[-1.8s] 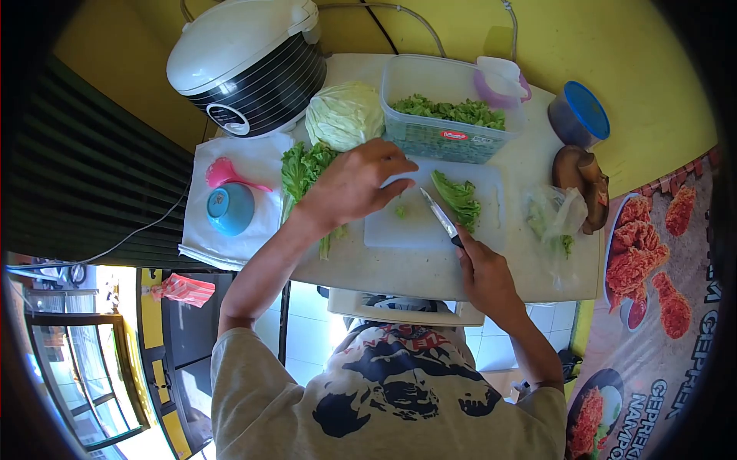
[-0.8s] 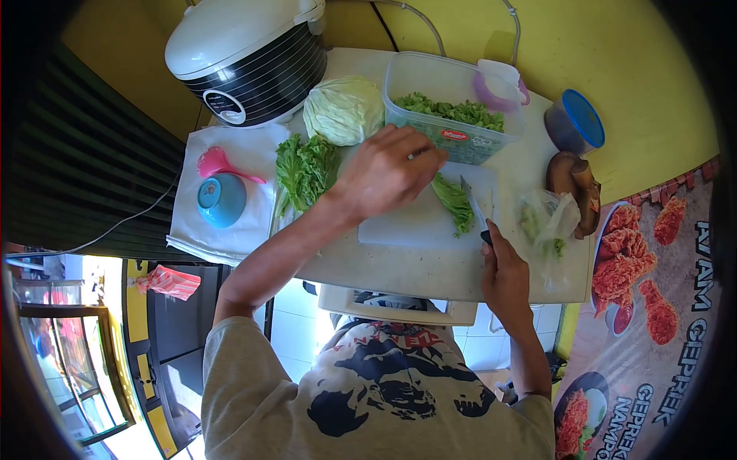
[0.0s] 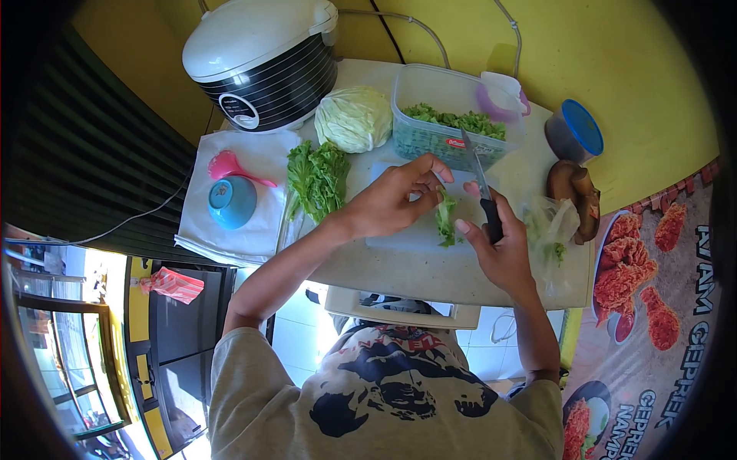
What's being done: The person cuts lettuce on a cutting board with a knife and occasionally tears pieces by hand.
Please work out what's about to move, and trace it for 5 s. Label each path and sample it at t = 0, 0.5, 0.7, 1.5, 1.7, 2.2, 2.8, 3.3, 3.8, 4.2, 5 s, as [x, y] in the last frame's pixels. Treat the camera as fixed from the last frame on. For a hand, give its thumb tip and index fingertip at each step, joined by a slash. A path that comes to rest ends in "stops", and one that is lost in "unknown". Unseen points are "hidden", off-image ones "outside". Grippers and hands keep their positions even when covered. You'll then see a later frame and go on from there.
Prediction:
black-handled knife: [483, 186] [464, 188] [466, 187] [435, 202] [432, 214] [437, 221] [436, 222] [428, 210] [437, 215] [430, 225] [430, 230]
green lettuce leaf: [446, 217] [433, 233] [431, 235] [411, 207] [408, 207] [408, 215] [407, 218] [405, 220] [407, 214] [403, 219] [400, 219]
left hand: [436, 200]/[447, 183] [429, 228]/[433, 225] [427, 227]/[428, 222] [403, 200]/[402, 183] [396, 199]/[400, 184] [390, 218]/[407, 198] [390, 218]/[409, 198] [388, 218]/[410, 200] [395, 213]/[405, 197] [397, 225]/[403, 206] [395, 225]/[404, 207]
right hand: [459, 226]/[472, 189] [444, 227]/[449, 222] [446, 227]/[448, 215] [444, 229]/[441, 202] [445, 252]/[442, 212] [452, 261]/[447, 220] [455, 261]/[446, 223] [446, 252]/[438, 213] [450, 259]/[449, 217] [447, 265]/[440, 226] [446, 275]/[439, 236]

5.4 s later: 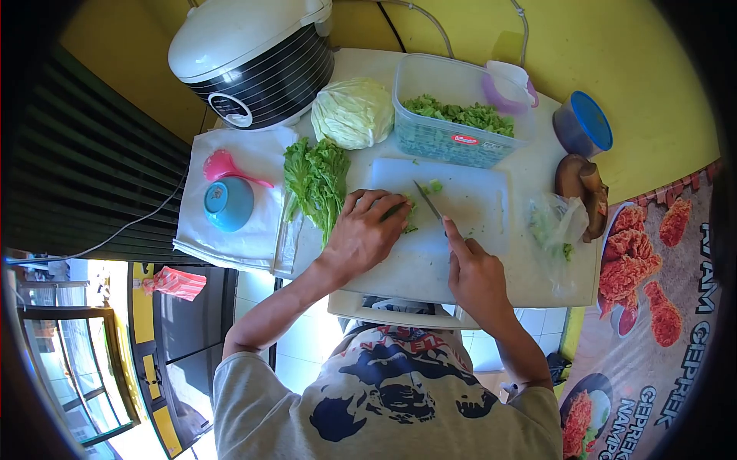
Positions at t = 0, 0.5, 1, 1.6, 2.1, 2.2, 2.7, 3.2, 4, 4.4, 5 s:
black-handled knife: [438, 215] [431, 233] [429, 233] [424, 228] [427, 232] [420, 223] [442, 239] [460, 231] [455, 183] [462, 178] [444, 209]
green lettuce leaf: [405, 215] [399, 217] [403, 214] [398, 210] [399, 211] [399, 211] [401, 215] [412, 211] [404, 218] [413, 222] [389, 210]
left hand: [398, 227]/[407, 206] [397, 233]/[404, 213] [397, 242]/[402, 210] [396, 243]/[401, 212] [398, 242]/[402, 213] [395, 239]/[401, 213] [393, 210]/[401, 195] [416, 204]/[419, 192] [419, 228]/[429, 196] [427, 228]/[428, 213] [420, 216]/[422, 209]
right hand: [454, 255]/[449, 216] [448, 275]/[443, 234] [444, 276]/[442, 234] [444, 272]/[436, 230] [446, 275]/[439, 234] [437, 265]/[430, 224] [461, 281]/[455, 242] [475, 270]/[473, 234] [440, 226]/[442, 206] [444, 218]/[445, 209] [453, 242]/[454, 209]

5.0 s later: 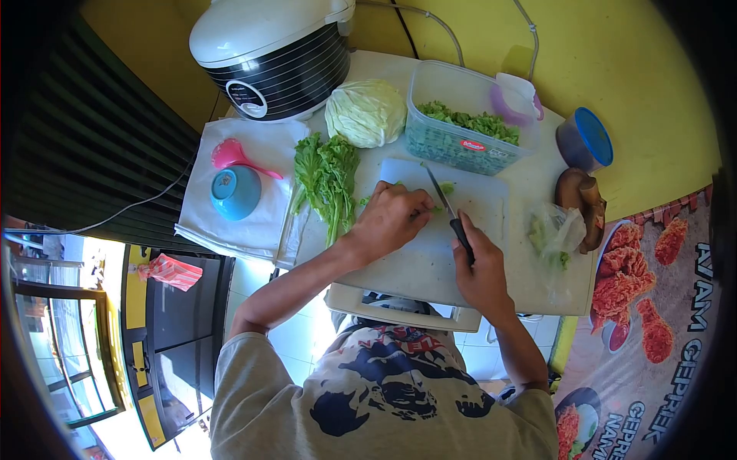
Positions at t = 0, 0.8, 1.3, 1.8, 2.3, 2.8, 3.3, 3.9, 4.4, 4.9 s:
black-handled knife: [449, 210] [442, 233] [463, 217] [469, 218] [471, 213] [470, 215] [456, 202] [453, 180] [449, 184] [450, 195]
green lettuce leaf: [397, 207] [387, 200] hidden hidden hidden [397, 202] [407, 206] [419, 229] [416, 228] [415, 215]
left hand: [425, 217]/[427, 209] [424, 214]/[423, 207] [428, 203]/[432, 186] [438, 202]/[451, 183] [446, 193]/[448, 186] [423, 119]/[421, 102] [411, 205]/[410, 196] [424, 222]/[424, 205] [425, 212]/[421, 205] [415, 195]/[403, 191]
right hand: [455, 243]/[458, 211] [446, 271]/[451, 229] [467, 259]/[473, 219] [475, 249]/[478, 216] [477, 247]/[480, 215] [476, 250]/[481, 223] [453, 235]/[463, 218] [443, 211]/[443, 209] [433, 223]/[439, 205] [454, 225]/[457, 193]

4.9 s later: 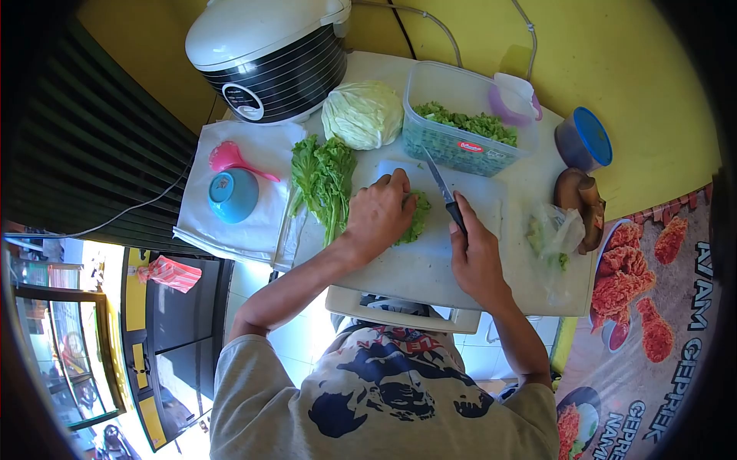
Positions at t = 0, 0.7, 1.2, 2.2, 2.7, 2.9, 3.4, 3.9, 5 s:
black-handled knife: [447, 197] [436, 225] [438, 227] [446, 230] [441, 227] [437, 228] [429, 221] [448, 226] [451, 228]
green lettuce leaf: [412, 217] [413, 217] [413, 219] [415, 217] [411, 213] [410, 213] [411, 213] [405, 213] [420, 203]
left hand: [412, 197]/[400, 193] [411, 196]/[401, 192] [411, 196]/[401, 192] [411, 210]/[413, 191] [403, 211]/[403, 196] [401, 215]/[405, 199] [402, 212]/[402, 196] [401, 215]/[403, 186] [418, 196]/[435, 179]
right hand: [451, 227]/[454, 195] [448, 275]/[445, 228] [453, 281]/[448, 234] [454, 277]/[457, 233] [448, 276]/[452, 229] [444, 277]/[448, 229] [443, 275]/[439, 226] [459, 268]/[462, 226] [468, 244]/[464, 230]

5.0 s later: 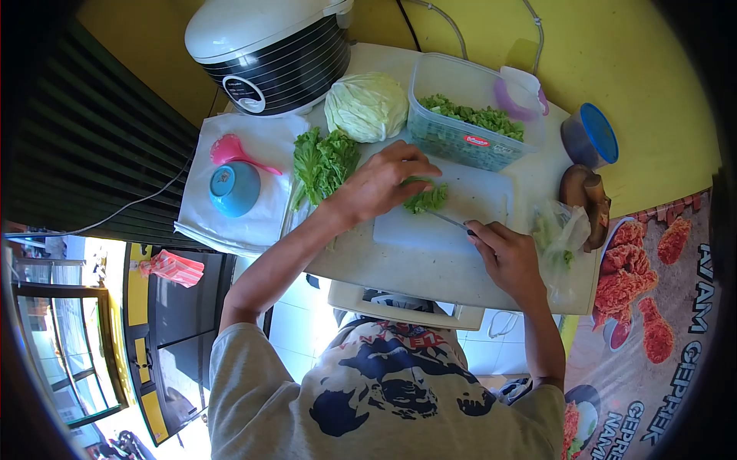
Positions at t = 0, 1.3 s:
black-handled knife: [456, 223] [448, 211]
left hand: [423, 190]/[440, 173] [393, 204]/[420, 206]
right hand: [473, 240]/[469, 226] [470, 222]/[462, 213]

